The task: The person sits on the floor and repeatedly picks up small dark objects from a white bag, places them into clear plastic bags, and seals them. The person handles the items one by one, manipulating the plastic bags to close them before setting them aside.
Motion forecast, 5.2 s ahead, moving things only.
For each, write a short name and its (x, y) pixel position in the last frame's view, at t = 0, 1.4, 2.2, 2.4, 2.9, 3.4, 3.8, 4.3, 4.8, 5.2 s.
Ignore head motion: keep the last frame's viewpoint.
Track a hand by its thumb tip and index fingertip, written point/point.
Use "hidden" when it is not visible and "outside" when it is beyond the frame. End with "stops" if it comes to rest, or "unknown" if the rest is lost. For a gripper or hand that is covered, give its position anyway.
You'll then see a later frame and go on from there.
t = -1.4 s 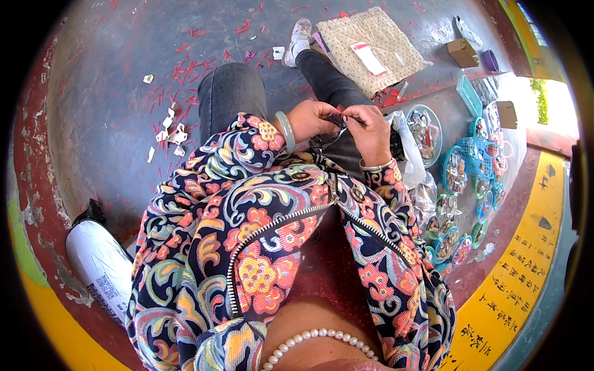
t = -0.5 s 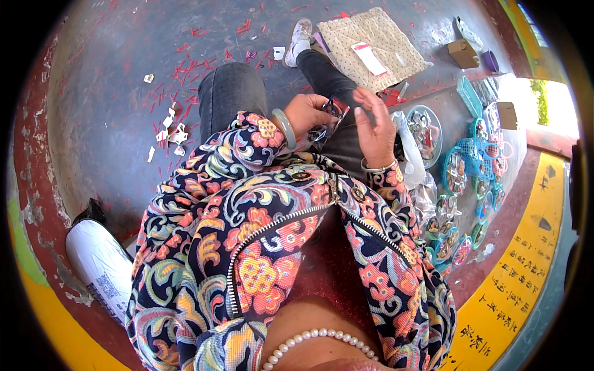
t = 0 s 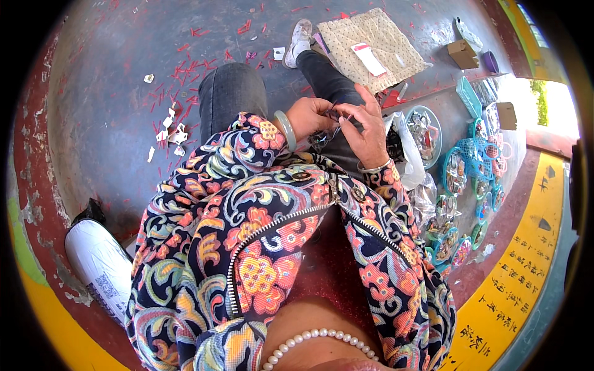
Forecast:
small clear plastic bag: (323, 135) (323, 139) (324, 139) (323, 140) (325, 131) (326, 128) (325, 130) (323, 141) (329, 137) (339, 131)
small dark hair accessory: (333, 115) hidden hidden hidden (330, 114) (330, 111) (330, 114) (334, 118) (337, 122) (347, 118)
right hand: (346, 120)/(343, 108) (342, 116)/(337, 116) (343, 115)/(338, 117) (343, 115)/(337, 118) (360, 109)/(352, 107) (348, 113)/(348, 110) (345, 113)/(341, 110) (334, 117)/(334, 117) (346, 123)/(342, 124) (360, 120)/(358, 114)

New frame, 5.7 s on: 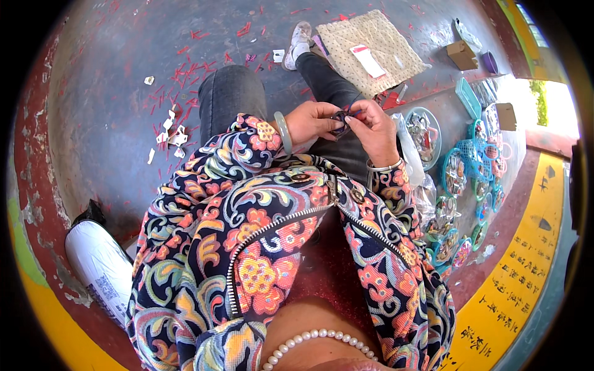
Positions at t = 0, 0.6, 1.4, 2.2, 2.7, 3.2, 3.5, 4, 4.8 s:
small clear plastic bag: (338, 128) (332, 133) (331, 123) (329, 128) (329, 124) (330, 125) (331, 126) (325, 122) (329, 134)
small dark hair accessory: (341, 119) (338, 119) (334, 118) (331, 118) (330, 118) (331, 123) (331, 125) (324, 121) (327, 119)
left hand: (338, 124)/(347, 119) (338, 121)/(348, 112) (333, 107)/(340, 110) (333, 110)/(342, 114) (330, 104)/(338, 111) (332, 110)/(341, 113) (333, 113)/(341, 115) (325, 106)/(333, 109) (334, 113)/(343, 112)
right hand: (350, 121)/(350, 112) (345, 123)/(345, 118) (343, 118)/(346, 105) (333, 128)/(336, 118) (341, 118)/(344, 108) (343, 118)/(343, 114) (342, 122)/(340, 116) (338, 123)/(338, 113) (337, 125)/(338, 117)

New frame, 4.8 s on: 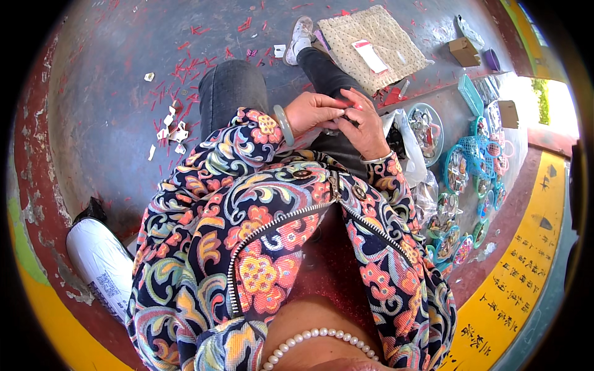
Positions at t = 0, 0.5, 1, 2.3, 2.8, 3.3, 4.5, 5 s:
small clear plastic bag: (331, 129) (330, 119) (331, 119) (333, 113) (334, 113) (333, 111) (326, 115) (323, 112)
left hand: (336, 108)/(346, 107) (331, 98)/(340, 101) (333, 98)/(341, 103) (332, 97)/(340, 98) (330, 96)/(334, 97) (329, 95)/(333, 99) (319, 101)/(324, 99) (317, 98)/(324, 97)
right hand: (339, 120)/(340, 112) (344, 114)/(345, 102) (342, 115)/(343, 106) (346, 110)/(345, 105) (349, 107)/(345, 104) (346, 108)/(343, 103) (337, 108)/(333, 107) (338, 108)/(332, 106)

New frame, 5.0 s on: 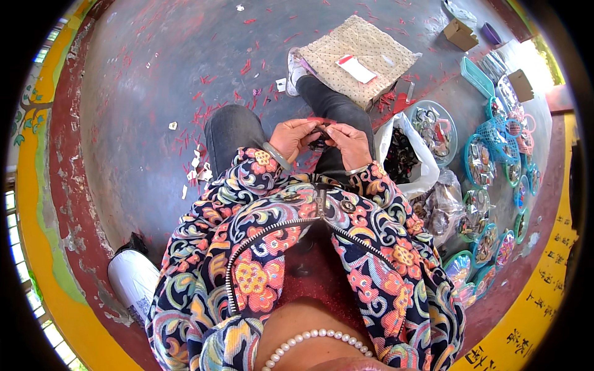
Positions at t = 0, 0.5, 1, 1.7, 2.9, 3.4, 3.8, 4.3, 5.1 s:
thin red peel-off strip: (320, 121) (327, 122) (323, 116) hidden hidden hidden hidden (333, 122) (396, 113)
left hand: (311, 124)/(318, 121) (312, 122)/(320, 123) (312, 119)/(320, 119) (323, 132)/(326, 126) (323, 139)/(324, 137) (321, 140)/(324, 137) (323, 135)/(328, 131) (319, 125)/(326, 126) (310, 116)/(318, 118)
right hand: (332, 129)/(326, 128) (339, 128)/(334, 127) (348, 122)/(347, 118) (328, 127)/(327, 124) (326, 134)/(329, 134) (326, 134)/(328, 133) (330, 129)/(331, 129) (342, 119)/(339, 118) (399, 107)/(400, 106)

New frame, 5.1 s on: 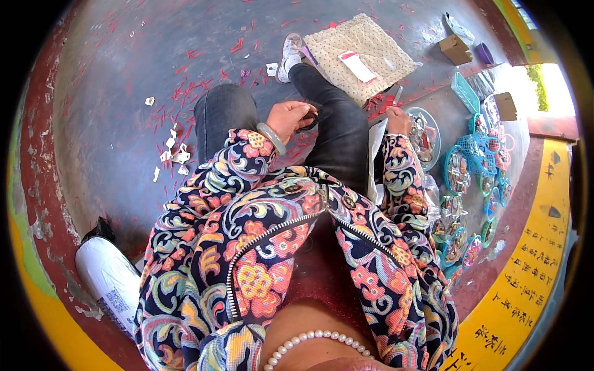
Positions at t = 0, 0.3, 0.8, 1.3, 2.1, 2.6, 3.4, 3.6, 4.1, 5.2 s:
small clear plastic bag: (310, 119) (311, 119) (310, 118) (311, 119) (323, 144) (314, 118) (319, 121) (320, 125) stops
small dark hair accessory: (307, 122) (308, 123) (307, 123) (308, 123) (312, 123) (314, 123) (320, 125) (320, 130) (321, 131) (323, 136)
left hand: (307, 106)/(314, 109) (306, 106)/(313, 110) (306, 107)/(313, 110) (307, 108)/(313, 112) (321, 144)/(323, 148) (307, 104)/(317, 108) (314, 112)/(318, 111) (312, 110)/(317, 111) (315, 110)/(319, 111) (310, 108)/(319, 105)
right hand: (389, 108)/(390, 107) (384, 119)/(381, 116) (393, 128)/(393, 124) (405, 101)/(403, 93) (294, 105)/(287, 103) (354, 107)/(333, 108) (332, 116)/(328, 114) (331, 116)/(327, 114) (331, 117)/(328, 114) (339, 120)/(332, 118)

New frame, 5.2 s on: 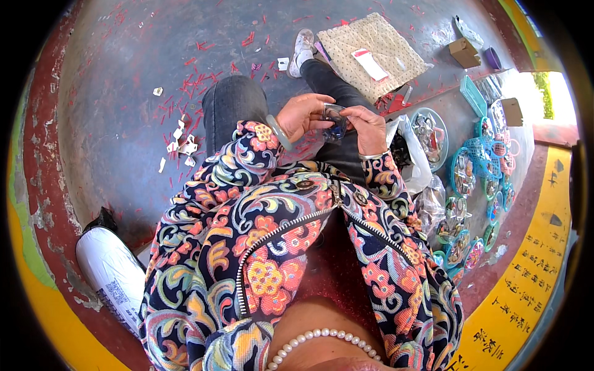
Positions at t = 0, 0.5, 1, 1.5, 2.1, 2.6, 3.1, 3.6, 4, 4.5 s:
left hand: (323, 103)/(332, 101) (326, 107)/(328, 108) (328, 108)/(329, 107) (327, 107)/(331, 108) (326, 108)/(328, 110) (322, 112)/(331, 95) (329, 121)/(337, 110) (330, 111)/(332, 109) stops
right hand: (351, 117)/(344, 114) (348, 116)/(341, 111) (337, 112)/(336, 109) (345, 112)/(341, 110) (338, 114)/(335, 112) (353, 108)/(349, 107) (347, 113)/(339, 115) (344, 111)/(341, 106) (342, 111)/(339, 108) (350, 107)/(345, 106)

